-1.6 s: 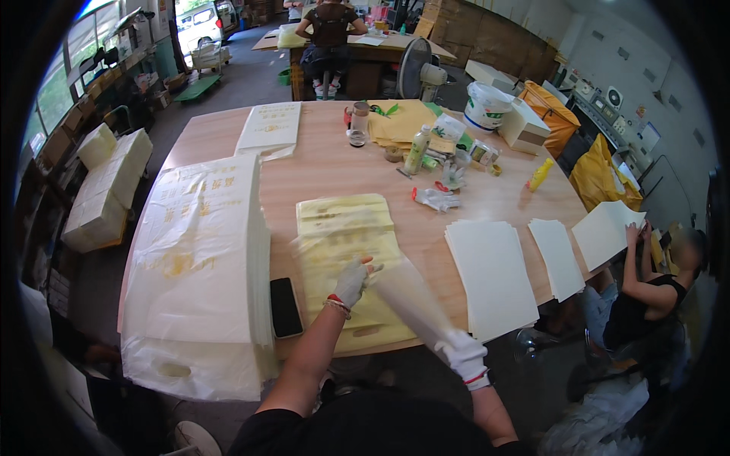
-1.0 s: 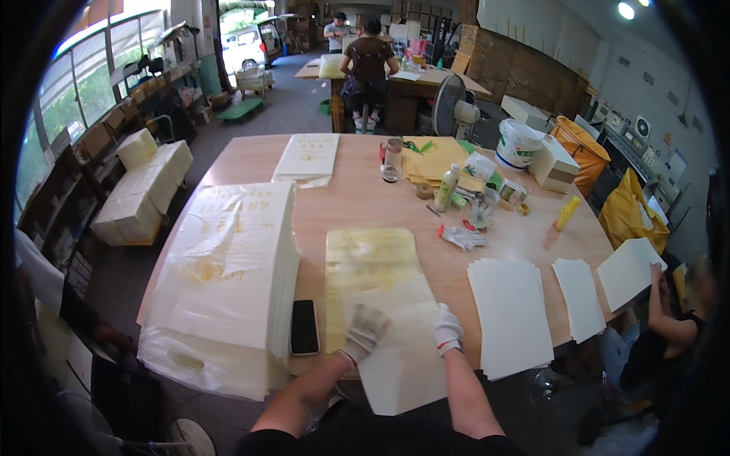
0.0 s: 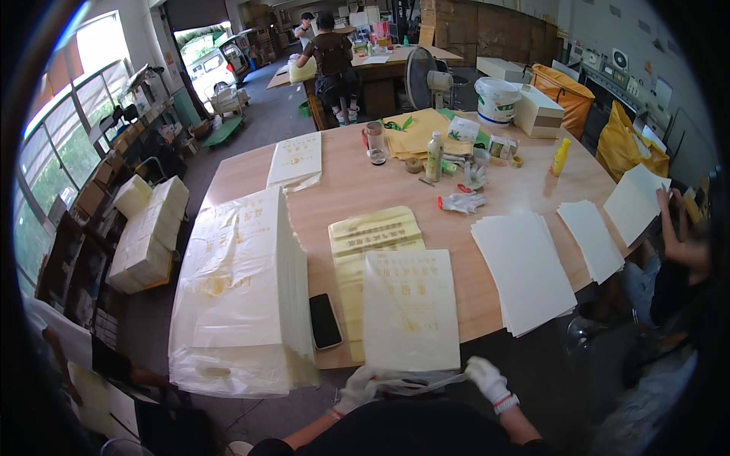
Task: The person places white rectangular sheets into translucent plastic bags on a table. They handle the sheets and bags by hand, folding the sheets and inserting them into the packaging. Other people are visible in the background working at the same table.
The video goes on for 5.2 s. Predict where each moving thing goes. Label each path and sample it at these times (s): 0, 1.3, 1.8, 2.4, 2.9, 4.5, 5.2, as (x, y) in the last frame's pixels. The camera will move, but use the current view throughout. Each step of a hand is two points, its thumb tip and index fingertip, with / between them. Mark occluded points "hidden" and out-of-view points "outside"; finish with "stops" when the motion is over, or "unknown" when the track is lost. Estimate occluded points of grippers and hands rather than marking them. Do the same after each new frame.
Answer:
white paper sheets: (411, 310) (231, 270) stops
translucent printed plastic bag: (411, 319) (229, 282) stops
white paper sheets: (525, 271) (527, 271) (492, 322) (483, 328) (430, 297) (411, 336) (376, 297)
translucent printed plastic bag: hidden (392, 283) (392, 283) (387, 285) (378, 279) (409, 328) (377, 305)
left hand: (376, 379)/(375, 378) (390, 374)/(395, 372) (461, 350)/(468, 343) (406, 337)/(399, 332) (388, 312)/(392, 308) (372, 388)/(370, 381) (351, 388)/(353, 384)
right hand: (467, 371)/(466, 362) (513, 331)/(528, 300) (480, 373)/(483, 365) (476, 358)/(477, 352) (442, 327)/(438, 317) (459, 383)/(461, 362) (425, 344)/(413, 339)

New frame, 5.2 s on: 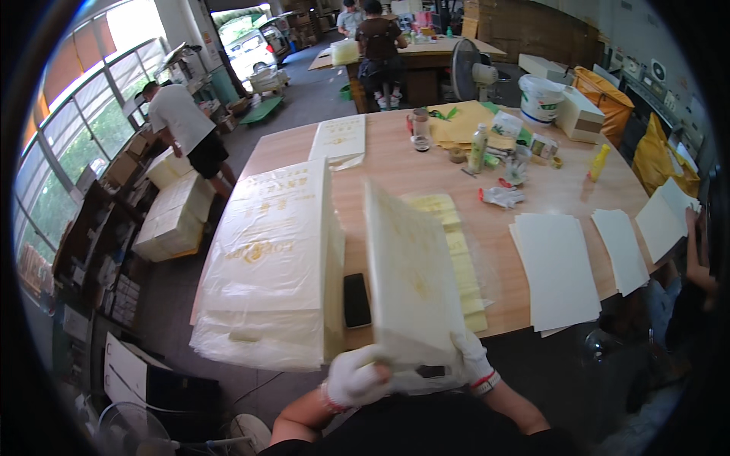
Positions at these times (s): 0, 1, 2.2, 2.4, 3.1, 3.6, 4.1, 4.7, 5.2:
white paper sheets: (413, 279) (270, 243) (270, 243) (270, 243) (270, 243) (270, 243) (270, 243) (270, 243) hidden
translucent printed plastic bag: (413, 287) (266, 254) (266, 254) (266, 254) (266, 254) (266, 254) (266, 254) (266, 254) hidden
white paper sheets: (557, 269) (557, 269) (520, 315) (475, 295) (465, 272) (448, 313) (445, 322) (422, 283) (230, 233)
translucent printed plastic bag: (459, 245) (459, 245) (431, 259) (416, 257) (445, 253) (437, 258) (445, 322) (422, 292) (225, 241)
left hand: (380, 369)/(383, 366) (408, 366)/(410, 363) (462, 299)/(457, 301) (459, 301)/(460, 303) (511, 312)/(514, 302) (411, 290)/(410, 281) (402, 383)/(398, 381) (367, 358)/(372, 350) (223, 354)/(223, 344)
right hand: (455, 332)/(443, 326) (538, 327)/(554, 297) (518, 343)/(518, 333) (491, 316)/(483, 305) (494, 326)/(498, 314) (487, 283)/(490, 267) (485, 385)/(491, 360) (456, 331)/(447, 320) (359, 345)/(354, 329)

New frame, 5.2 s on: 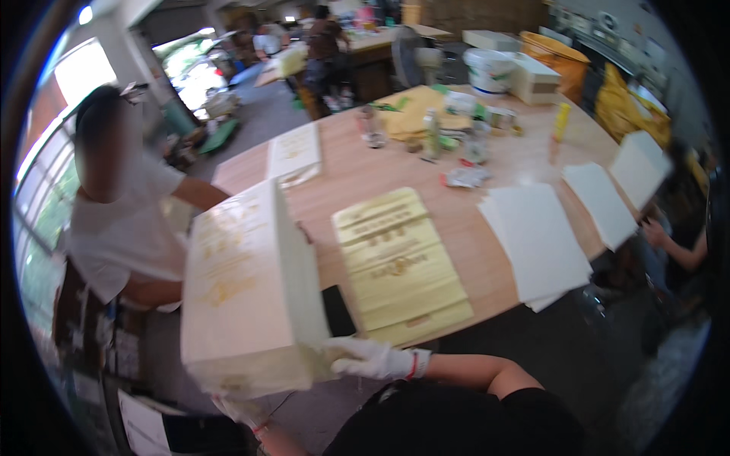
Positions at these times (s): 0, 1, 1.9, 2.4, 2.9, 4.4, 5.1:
white paper sheets: (538, 239) (504, 310) (429, 300) (449, 298) (434, 301) (263, 311) (278, 305)
translucent printed plastic bag: (399, 264) (399, 264) (383, 269) (423, 252) (425, 249) (264, 319) (278, 317)
left hand: (222, 390)/(221, 380) (474, 351)/(470, 327) (428, 310)/(425, 311) (429, 261)/(430, 255) (446, 306)/(458, 289) (237, 358)/(235, 355) (253, 321)/(241, 313)
right hand: (346, 360)/(338, 344) (531, 330)/(521, 328) (455, 316)/(446, 304) (494, 336)/(496, 325) (473, 274)/(483, 256) (294, 371)/(299, 378) (300, 360)/(308, 356)

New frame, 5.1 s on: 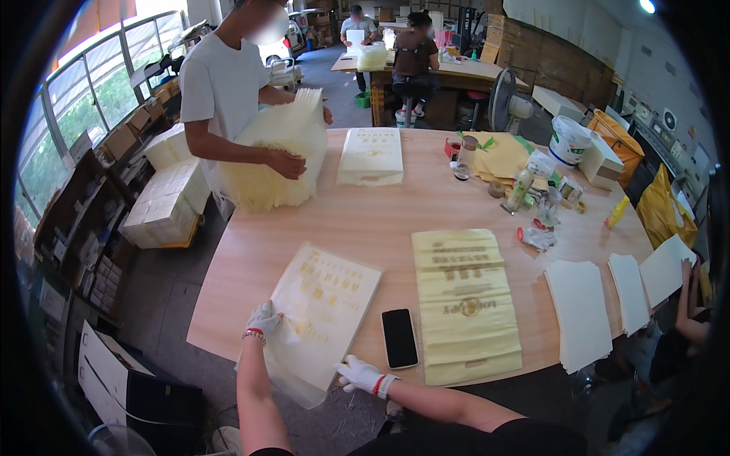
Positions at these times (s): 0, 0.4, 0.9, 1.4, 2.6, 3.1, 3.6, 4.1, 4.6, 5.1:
white paper sheets: (579, 312) (579, 312) (579, 312) (584, 312) (538, 350) (533, 334) (495, 338) (479, 354) (479, 330) (356, 302)
translucent printed plastic bag: (465, 306) (465, 306) (465, 306) (465, 306) (463, 304) (467, 303) (485, 279) (481, 321) (479, 342) (357, 316)
left hand: (281, 316)/(266, 302) (290, 330)/(274, 328) (326, 430)/(307, 419) (509, 386)/(508, 381) (483, 351)/(476, 350) (468, 300)/(469, 298) (525, 346)/(524, 333) (444, 367)/(439, 357) (439, 407)/(441, 405) (317, 390)/(321, 392)
right hand: (333, 375)/(339, 371) (354, 355)/(365, 349) (443, 409)/(437, 401) (563, 368)/(574, 345) (541, 376)/(531, 362) (533, 367)/(534, 356) (533, 334)/(542, 318) (520, 365)/(530, 337) (518, 404)/(518, 389) (410, 376)/(404, 372)

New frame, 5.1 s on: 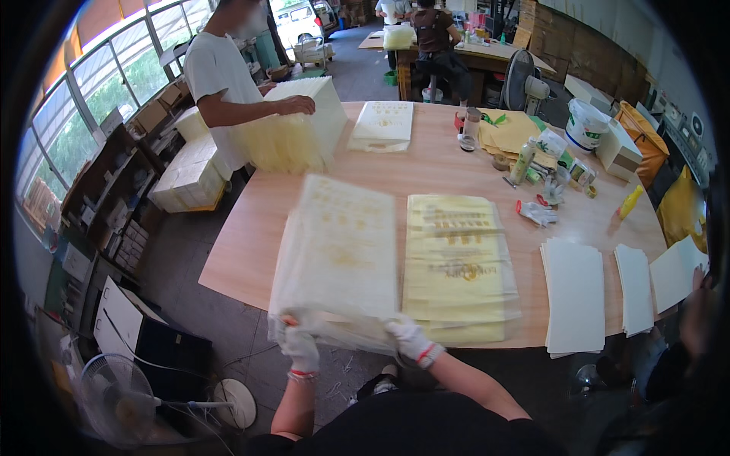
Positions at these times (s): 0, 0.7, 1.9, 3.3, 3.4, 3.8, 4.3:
white paper sheets: (342, 251) (321, 266) stops
translucent printed plastic bag: (340, 262) (318, 279) stops
white paper sheets: (574, 296) (579, 291) (545, 340) (487, 305) (477, 314) (470, 314) (460, 310)
translucent printed plastic bag: (459, 267) (459, 267) (458, 270) (478, 243) (478, 244) (469, 268) (456, 277)
left hand: (293, 323)/(297, 326) (369, 369)/(370, 367) (480, 334)/(475, 325) (503, 314)/(508, 297) (485, 316)/(493, 305) (420, 330)/(417, 325) (421, 328)/(419, 322)
right hand: (385, 329)/(382, 325) (541, 351)/(565, 326) (527, 366)/(533, 359) (514, 306)/(530, 292) (512, 300)/(522, 285) (500, 352)/(511, 323) (468, 346)/(479, 322)

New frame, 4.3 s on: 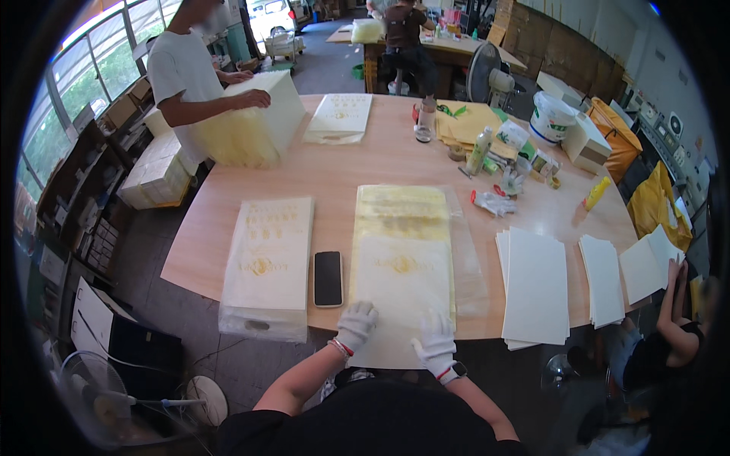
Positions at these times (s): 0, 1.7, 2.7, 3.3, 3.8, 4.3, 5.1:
white paper sheets: (401, 301) (271, 251) stops
translucent printed plastic bag: (401, 267) (269, 264) stops
white paper sheets: (536, 286) (536, 286) (536, 286) (536, 286) (550, 283) (514, 351) (520, 352)
left hand: (372, 319)/(369, 313) (223, 313)/(227, 314) (440, 325)/(433, 327) (438, 290)/(437, 262) (470, 351)/(475, 349) (457, 371)/(470, 357) (451, 395)/(473, 372)
right hand: (421, 337)/(430, 313) (295, 327)/(294, 326) (443, 328)/(441, 331) (424, 323)/(425, 313) (520, 324)/(523, 322) (510, 362)/(517, 356) (484, 369)/(495, 363)

